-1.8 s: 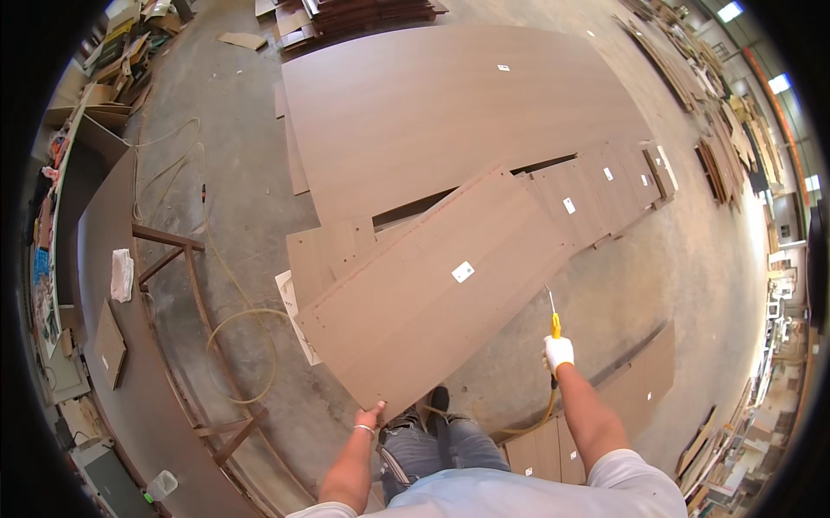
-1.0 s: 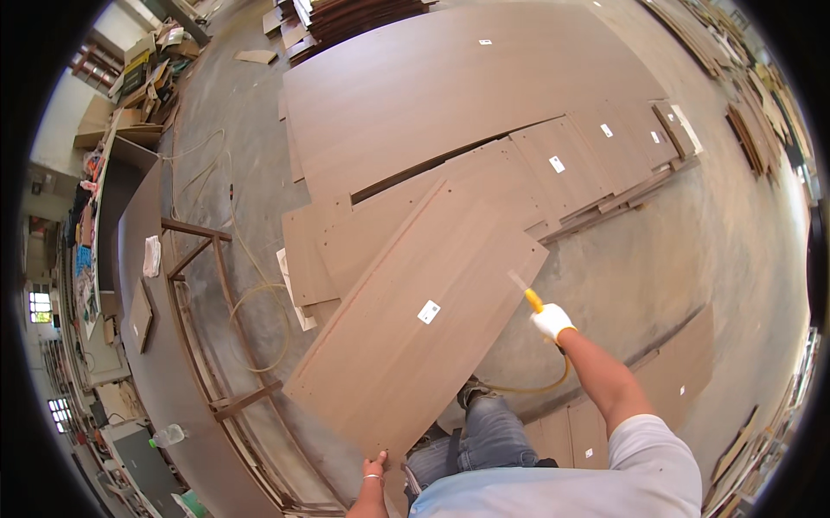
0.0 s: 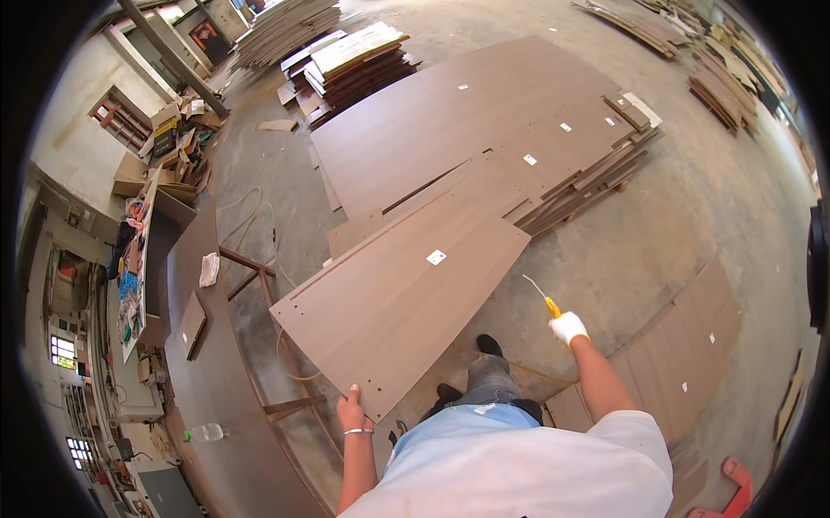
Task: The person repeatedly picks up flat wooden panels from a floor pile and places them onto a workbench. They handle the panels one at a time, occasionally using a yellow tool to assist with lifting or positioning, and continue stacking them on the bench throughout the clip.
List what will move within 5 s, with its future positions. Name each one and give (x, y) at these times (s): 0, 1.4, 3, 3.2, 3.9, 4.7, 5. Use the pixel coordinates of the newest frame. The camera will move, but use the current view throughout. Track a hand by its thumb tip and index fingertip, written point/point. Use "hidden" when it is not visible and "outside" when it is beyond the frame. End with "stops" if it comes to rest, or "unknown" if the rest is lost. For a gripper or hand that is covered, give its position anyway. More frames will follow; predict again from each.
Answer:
large wide brown wooden panel: (405, 291) (403, 295) (311, 356) (286, 392) (266, 425) (254, 417) (254, 423)
yellow air blow gun with hose: (552, 308) (448, 268) (388, 255) (322, 296) (279, 357) (350, 382) (302, 396)
left hand: (356, 387)/(353, 379) (345, 381)/(357, 383) (343, 450)/(358, 443) (338, 484)/(353, 478) (335, 503)/(343, 506) (302, 408)/(274, 402) (298, 410)/(271, 404)
right hand: (552, 324)/(556, 330) (454, 279)/(459, 280) (390, 265)/(390, 266) (331, 317)/(329, 314) (292, 372)/(288, 367) (357, 395)/(360, 392) (311, 408)/(317, 404)

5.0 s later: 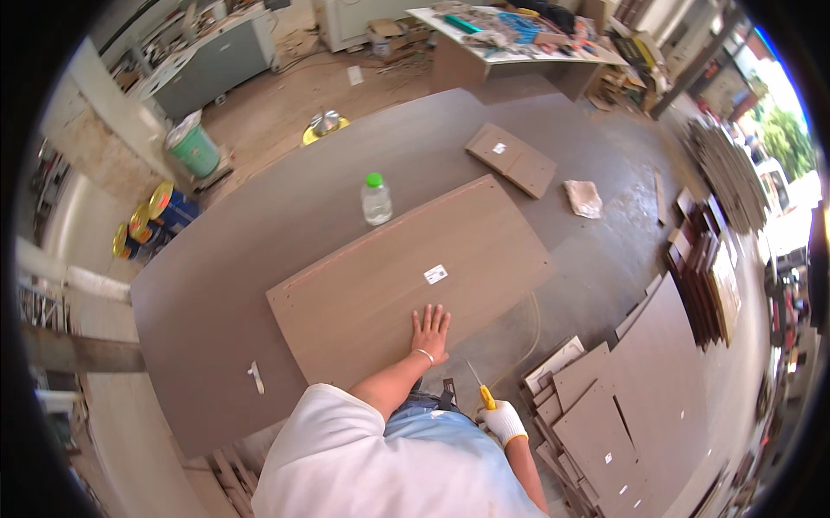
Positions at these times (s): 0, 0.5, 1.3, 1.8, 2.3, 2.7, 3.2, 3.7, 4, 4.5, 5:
large wide brown wooden panel: (412, 285) (407, 288) (419, 267) stops
long brown wooden panel: (603, 451) (603, 451) (603, 451) (603, 451) (603, 451) (603, 451) (603, 451) (603, 451) (603, 451) (599, 463) (618, 482)
yellow air blow gun with hose: (488, 398) (454, 387) (462, 386) (534, 411) (491, 464) (504, 494) (494, 511) outside (523, 510) outside (580, 515)
left hand: (446, 355)/(446, 314) (452, 346)/(451, 306) (453, 342)/(447, 309) (449, 339)/(442, 307) (434, 332)/(427, 301) (412, 331)/(421, 304) (454, 389)/(460, 373) (533, 411)/(519, 403) (537, 416)/(521, 407) (526, 433)/(517, 426) (567, 445)/(560, 445)
right hand: (480, 416)/(480, 415) (453, 399)/(463, 400) (461, 401)/(460, 400) (522, 427)/(520, 423) (480, 472)/(479, 472) (499, 500)/(495, 498) outside/(482, 517) outside (523, 512)/(516, 513) outside (572, 517)/(566, 517)

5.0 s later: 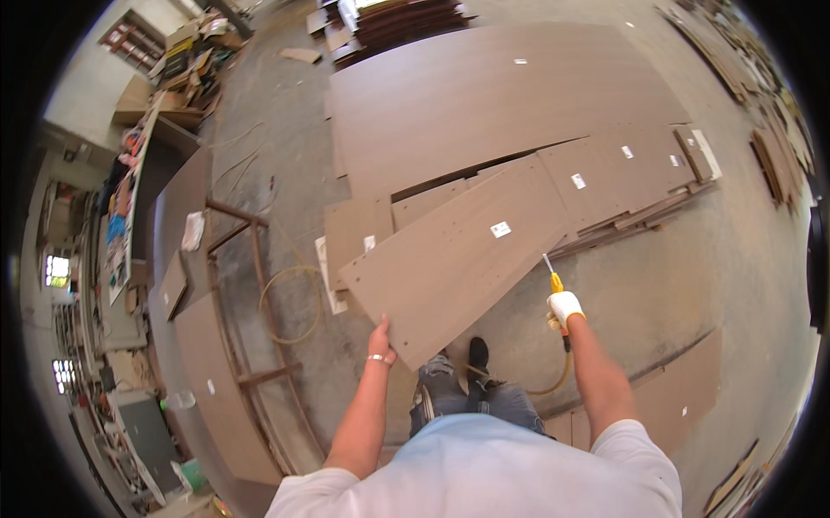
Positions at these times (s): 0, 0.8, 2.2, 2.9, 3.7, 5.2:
long brown wooden panel: (467, 253) (463, 266) (462, 257) (479, 247) (495, 278) (222, 411)
yellow air blow gun with hose: (556, 284) (463, 362) (532, 297) (493, 364) (564, 322) (269, 378)
left hand: (385, 313)/(396, 312) (376, 307)/(386, 305) (380, 309)/(384, 315) (403, 250)/(399, 252) (451, 299)/(445, 289) (244, 481)/(256, 481)
right hand: (550, 300)/(547, 307) (478, 372)/(482, 370) (527, 314)/(529, 319) (491, 366)/(495, 362) (548, 322)/(545, 321) (271, 396)/(272, 384)

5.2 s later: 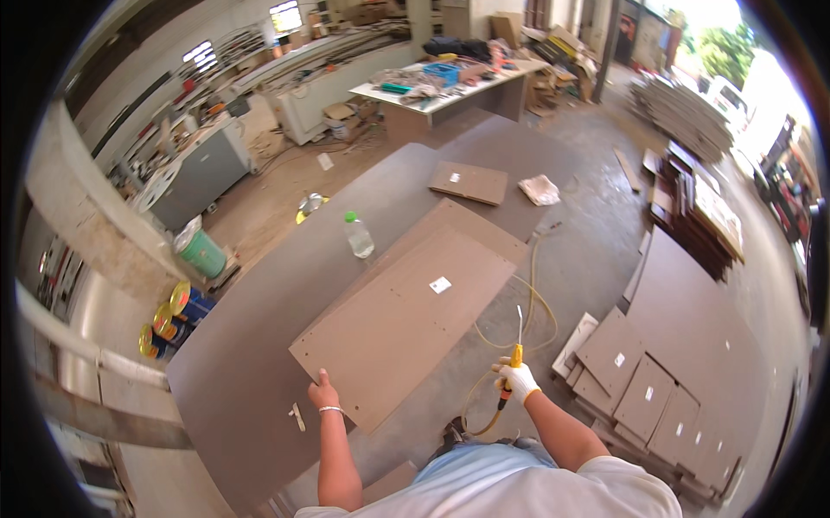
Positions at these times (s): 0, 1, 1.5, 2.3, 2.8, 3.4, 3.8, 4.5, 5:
long brown wooden panel: (415, 308) (435, 290) (442, 286) stops
small square brown panel: (612, 354) (612, 354) (612, 354) (615, 352) (616, 366) (633, 377) (653, 372) (643, 341) (634, 340)
yellow air blow gun with hose: (516, 356) outside (607, 436) (599, 427) (616, 403) (619, 476) (624, 453) (630, 466) (617, 473)
left hand: (321, 367)/(324, 377) (417, 370)/(409, 353) (544, 408)/(541, 397) (581, 353)/(575, 348) (573, 370)/(569, 364) (605, 367)/(600, 362) (623, 361)/(620, 362) (607, 359)/(606, 352) (600, 354)/(597, 348)
right hand: (502, 368)/(501, 359) (638, 510)/(636, 507) (602, 446)/(595, 449) (599, 429)/(593, 433) (615, 414)/(608, 417) (616, 479)/(610, 480) (627, 458)/(622, 461) (625, 472)/(620, 476) (615, 477)/(609, 480)

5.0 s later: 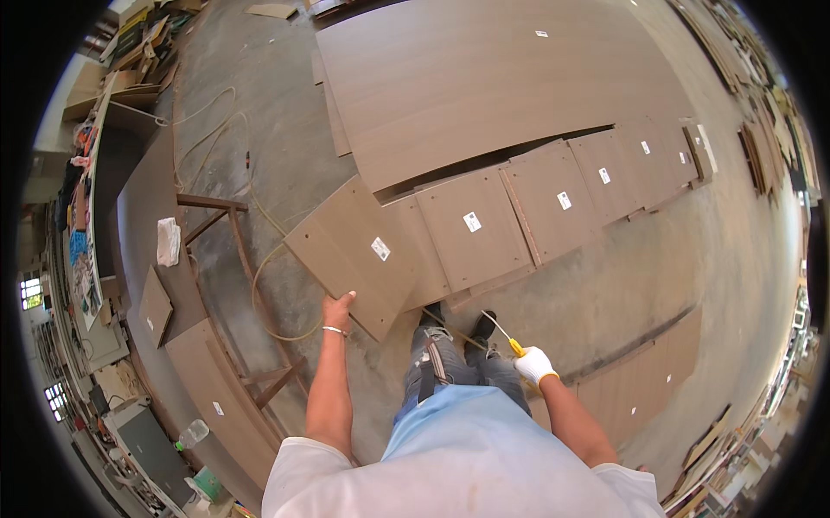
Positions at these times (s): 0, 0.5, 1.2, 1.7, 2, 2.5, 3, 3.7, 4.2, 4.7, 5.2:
small square brown panel: (357, 256) (465, 237) (466, 238) (457, 233) (487, 239) (461, 252) (465, 238) (476, 269) (500, 280) (493, 245) (500, 253)
small square brown panel: (473, 229) (473, 229) (501, 247) (487, 219) (460, 230) (447, 228) hidden hidden hidden hidden hidden
yellow air blow gun with hose: (517, 348) (524, 351) (514, 293) (489, 309) (498, 331) (497, 344) (495, 344) (540, 275) (565, 277) (517, 242) (549, 271)
left hand: (355, 293)/(349, 282) (435, 258)/(431, 255) (448, 205)/(435, 186) (410, 216)/(400, 211) (432, 280)/(417, 268) (431, 254)/(414, 240) (453, 243)/(443, 223) (409, 246)/(405, 239) (444, 245)/(443, 252) (476, 285)/(467, 262) (501, 258)/(520, 245)
right hand: (516, 360)/(516, 360) (517, 359)/(515, 359) (509, 297)/(511, 303) (487, 311)/(491, 317) (496, 336)/(499, 338) (500, 350)/(500, 352) (499, 352)/(497, 353) (528, 283)/(525, 283) (545, 285)/(553, 268) (512, 256)/(522, 230) (541, 274)/(546, 261)

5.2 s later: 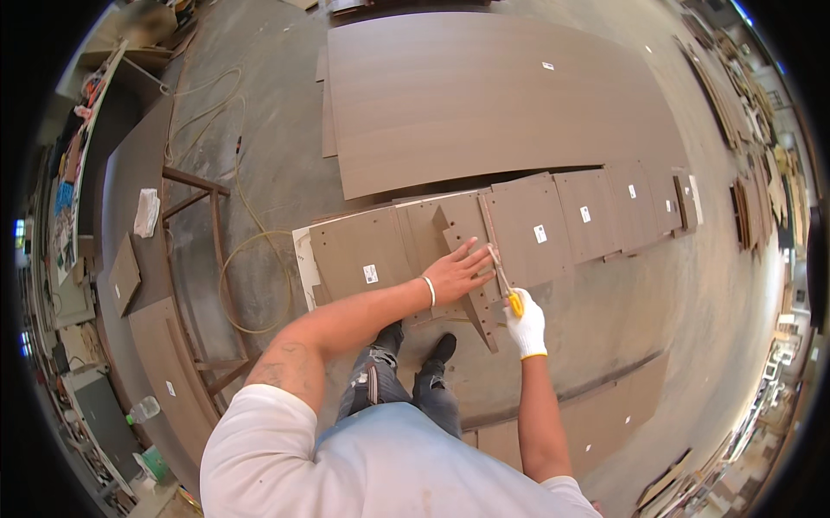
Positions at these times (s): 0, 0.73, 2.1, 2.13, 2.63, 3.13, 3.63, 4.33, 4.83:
small square brown panel: (469, 278) (450, 284) (283, 433) (274, 435) (198, 426) (198, 417) (196, 427) stops
small square brown panel: hidden hidden hidden hidden hidden (217, 388) (209, 397) (215, 417) (213, 420)
yellow air blow gun with hose: (516, 304) (461, 358) (394, 368) (383, 380) (329, 395) (319, 409) (311, 385) (334, 363) (316, 383)
left hand: (469, 284)/(491, 274) (442, 266)/(426, 245) (278, 428)/(260, 421) (267, 431)/(249, 426) (201, 461)/(203, 455) (208, 452)/(213, 452) (226, 417)/(208, 413) (219, 387)/(204, 375) (218, 390)/(202, 378)
right hand: (507, 306)/(514, 294) (464, 370)/(464, 368) (406, 382)/(411, 377) (397, 395)/(400, 392) (342, 411)/(343, 406) (329, 424)/(331, 419) (316, 400)/(319, 395) (334, 381)/(332, 372) (314, 395)/(314, 390)

